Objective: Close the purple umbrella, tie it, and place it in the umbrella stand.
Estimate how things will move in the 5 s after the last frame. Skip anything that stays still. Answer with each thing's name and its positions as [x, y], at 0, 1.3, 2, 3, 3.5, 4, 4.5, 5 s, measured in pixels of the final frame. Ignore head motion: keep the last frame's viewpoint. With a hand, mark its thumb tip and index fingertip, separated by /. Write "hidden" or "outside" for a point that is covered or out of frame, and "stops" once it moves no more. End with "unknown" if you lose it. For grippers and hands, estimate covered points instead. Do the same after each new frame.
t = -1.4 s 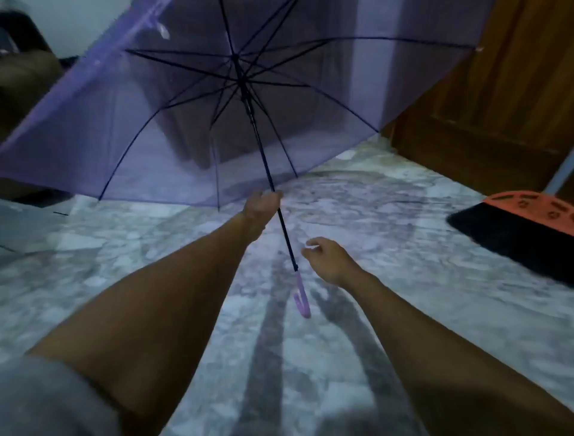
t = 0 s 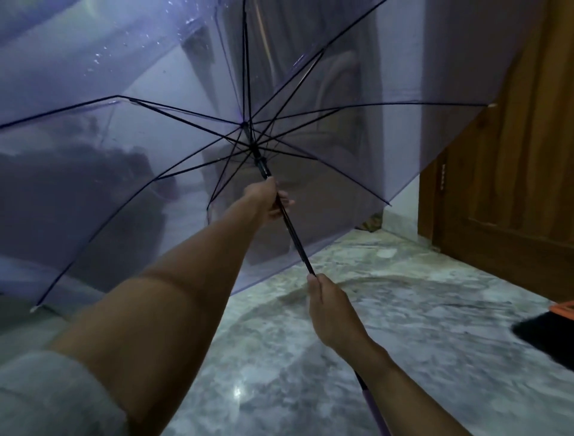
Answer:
purple translucent umbrella: [258, 157] [232, 146] [306, 198] [294, 190] [276, 192] [303, 187] [311, 29] outside
left hand: [274, 180]/[284, 190] [275, 198]/[281, 204] [336, 243]/[340, 247] [323, 179]/[271, 204] [296, 207]/[293, 207] [325, 214]/[333, 209] [351, 2]/[315, 35] outside
right hand: [310, 274]/[305, 296] [306, 253]/[320, 275] [334, 252]/[324, 261] [324, 266]/[333, 286] [349, 249]/[355, 271] [303, 260]/[301, 220] [391, 48]/[373, 38] unknown

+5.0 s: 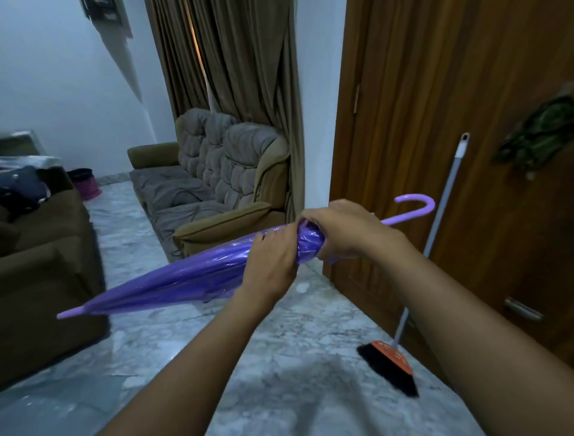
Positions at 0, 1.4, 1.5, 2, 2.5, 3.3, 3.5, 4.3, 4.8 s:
purple translucent umbrella: [251, 261] [269, 231] [266, 229] [255, 241] [255, 241] [252, 244] [252, 244] [257, 256] [247, 256]
left hand: [290, 252]/[294, 224] [283, 212]/[259, 177] [271, 198]/[251, 177] [246, 199]/[256, 196] [250, 194]/[257, 190] [249, 191]/[254, 188] [251, 195]/[254, 190] [260, 200]/[248, 195] [251, 212]/[247, 197]
right hand: [316, 255]/[297, 222] [287, 190]/[276, 196] [282, 190]/[269, 199] [293, 200]/[287, 204] [283, 207]/[288, 197] [285, 221]/[293, 219] [290, 206]/[289, 216] [266, 209]/[262, 221] [272, 207]/[264, 217]

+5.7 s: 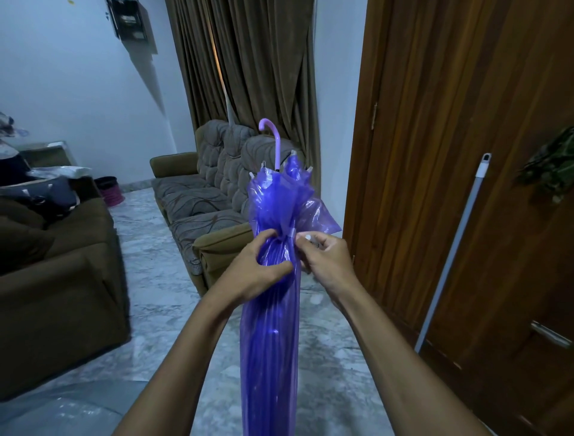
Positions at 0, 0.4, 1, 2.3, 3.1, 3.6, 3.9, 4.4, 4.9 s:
purple translucent umbrella: [273, 288] [262, 286] [259, 286] [264, 274] [258, 261] [260, 265] [262, 265] [265, 266] [264, 261]
left hand: [294, 263]/[283, 230] [269, 257]/[262, 231] [279, 250]/[275, 231] [262, 240]/[265, 230] [267, 232]/[264, 216] [266, 233]/[264, 221] [268, 232]/[263, 222] [269, 232]/[263, 224] [261, 221]/[262, 221]
right hand: [297, 237]/[291, 239] [285, 235]/[277, 239] [283, 244]/[278, 242] [286, 226]/[283, 228] [284, 217]/[280, 216] [286, 222]/[281, 224] [291, 218]/[288, 220] [287, 225]/[294, 224] [286, 219]/[291, 221]

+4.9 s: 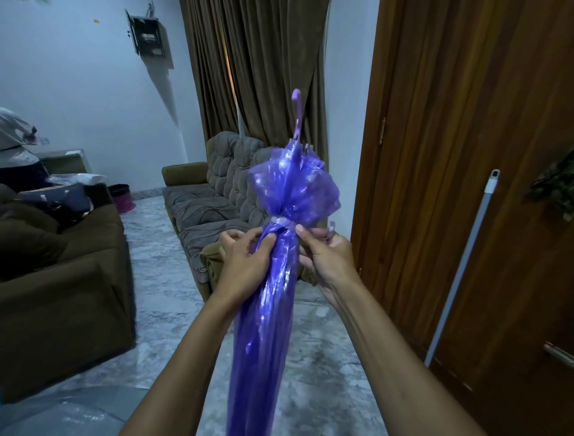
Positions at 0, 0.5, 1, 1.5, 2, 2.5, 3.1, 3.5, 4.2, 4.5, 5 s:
left hand: [273, 231]/[273, 231] [300, 251]/[284, 237] [279, 245]/[279, 231] [285, 231]/[284, 217] [286, 241]/[287, 219] [283, 249]/[285, 231] [282, 252]/[289, 240] [280, 245]/[279, 226] [280, 239]/[274, 217] [276, 241]/[274, 220] [273, 251]/[273, 228]
right hand: [296, 230]/[301, 232] [297, 227]/[300, 236] [301, 220]/[301, 229] [307, 216]/[311, 226] [301, 225]/[298, 222] [295, 229]/[297, 230] [301, 240]/[298, 239] [300, 236]/[295, 235] [295, 224]/[291, 224] [293, 226]/[289, 224] [289, 236]/[288, 236]

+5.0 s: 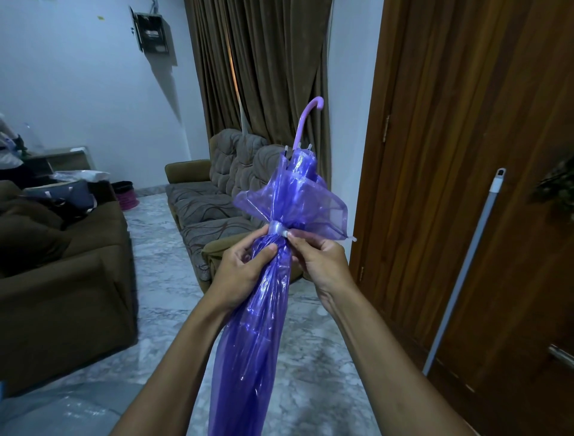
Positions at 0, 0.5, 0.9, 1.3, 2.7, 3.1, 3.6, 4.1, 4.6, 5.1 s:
purple translucent umbrella: [269, 274] [273, 278] [289, 277] [384, 280] hidden hidden hidden hidden hidden hidden
left hand: [271, 250]/[271, 227] [283, 254]/[280, 229] [290, 238]/[296, 249] [394, 275]/[382, 262] unknown
right hand: [287, 235]/[286, 235] [288, 239]/[289, 233] [296, 249]/[309, 243] [401, 283]/[402, 270] unknown

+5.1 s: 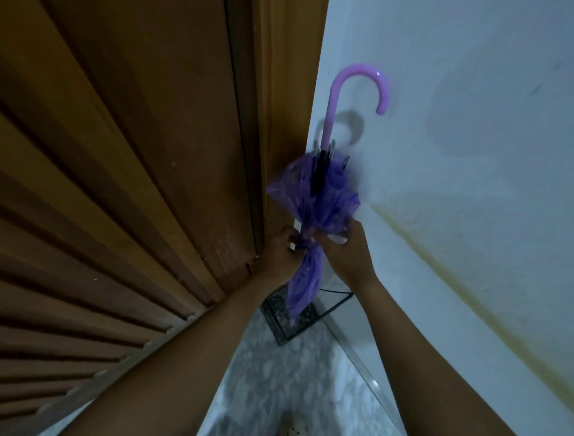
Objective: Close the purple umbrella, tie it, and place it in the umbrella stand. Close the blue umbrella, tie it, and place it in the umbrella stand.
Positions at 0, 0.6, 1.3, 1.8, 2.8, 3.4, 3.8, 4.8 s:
purple translucent umbrella: [310, 234] [304, 263] [304, 266] [306, 267] hidden hidden hidden hidden
left hand: [305, 248]/[301, 243] [301, 267]/[297, 258] [302, 263]/[300, 256] [303, 270]/[299, 254] unknown
right hand: [312, 227]/[320, 215] [312, 271]/[313, 276] [310, 272]/[310, 276] [324, 271]/[326, 260] unknown

